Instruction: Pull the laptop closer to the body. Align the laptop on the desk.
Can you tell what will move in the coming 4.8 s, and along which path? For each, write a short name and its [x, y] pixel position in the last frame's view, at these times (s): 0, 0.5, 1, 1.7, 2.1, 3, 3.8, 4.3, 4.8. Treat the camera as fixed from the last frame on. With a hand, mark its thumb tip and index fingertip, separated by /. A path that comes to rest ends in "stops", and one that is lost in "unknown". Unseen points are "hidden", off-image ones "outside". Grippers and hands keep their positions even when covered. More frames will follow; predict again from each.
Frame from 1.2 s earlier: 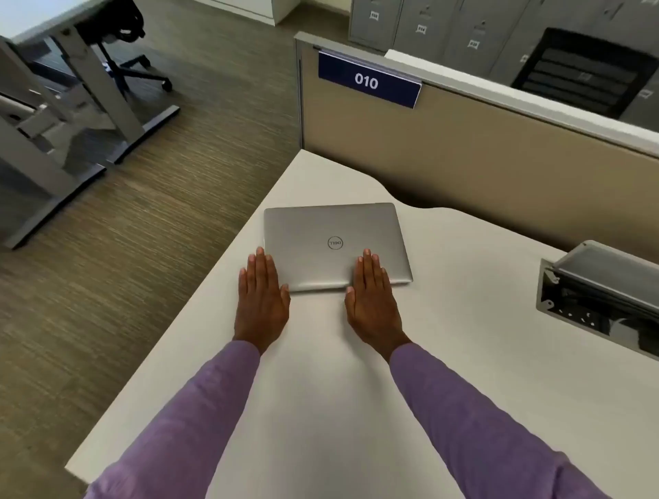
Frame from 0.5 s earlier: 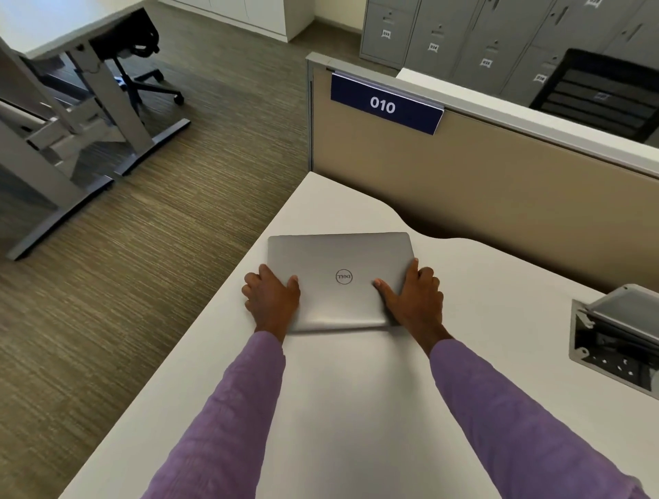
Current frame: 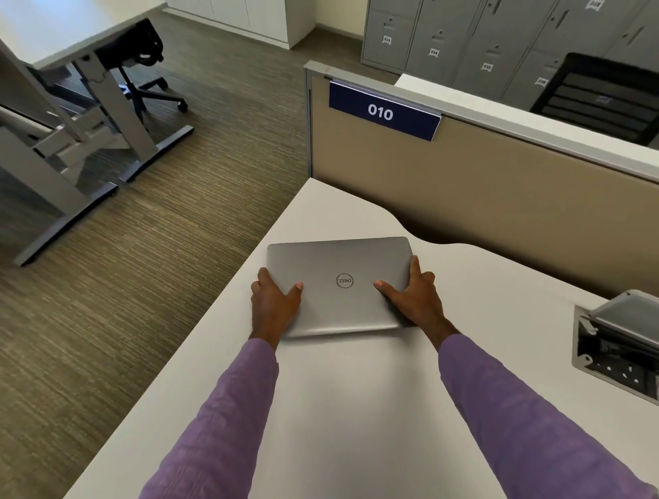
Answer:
silver Dell laptop: [344, 283] [346, 297] [365, 350] [412, 474] outside outside outside outside outside
left hand: [301, 284]/[272, 278] [298, 300]/[265, 284] [311, 353]/[274, 330] [344, 471]/[296, 428] outside/[310, 460] outside/[312, 476] outside/[310, 484] outside/[320, 494] outside/[326, 497]
right hand: [375, 283]/[414, 258] [380, 295]/[424, 267] [403, 346]/[452, 309] [455, 469]/[513, 422] outside/[530, 483] outside outside outside outside

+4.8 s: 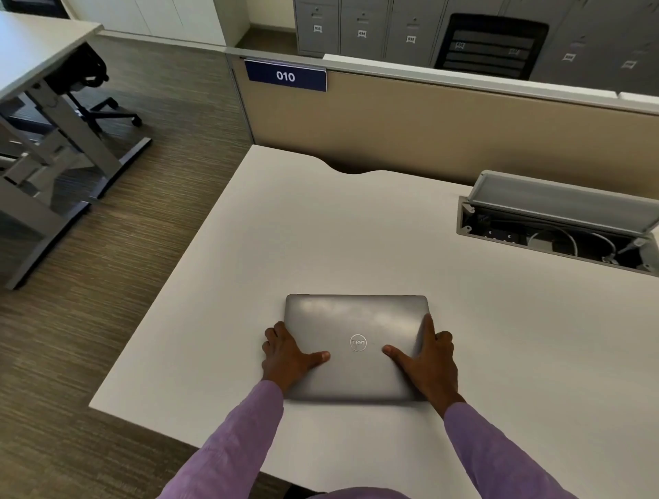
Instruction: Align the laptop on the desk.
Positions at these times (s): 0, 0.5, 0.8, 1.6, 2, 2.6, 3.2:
silver Dell laptop: [357, 345] [380, 354] [385, 359] stops
left hand: [331, 356]/[288, 333] [349, 356]/[313, 320] [354, 360]/[320, 325] [354, 363]/[319, 328] [358, 356]/[313, 309] [380, 349]/[357, 301] [380, 346]/[378, 312]
right hand: [382, 348]/[426, 318] [404, 366]/[452, 357] [411, 370]/[462, 361] [414, 369]/[469, 360] [419, 364]/[472, 356] [405, 350]/[435, 324] [400, 351]/[422, 324]

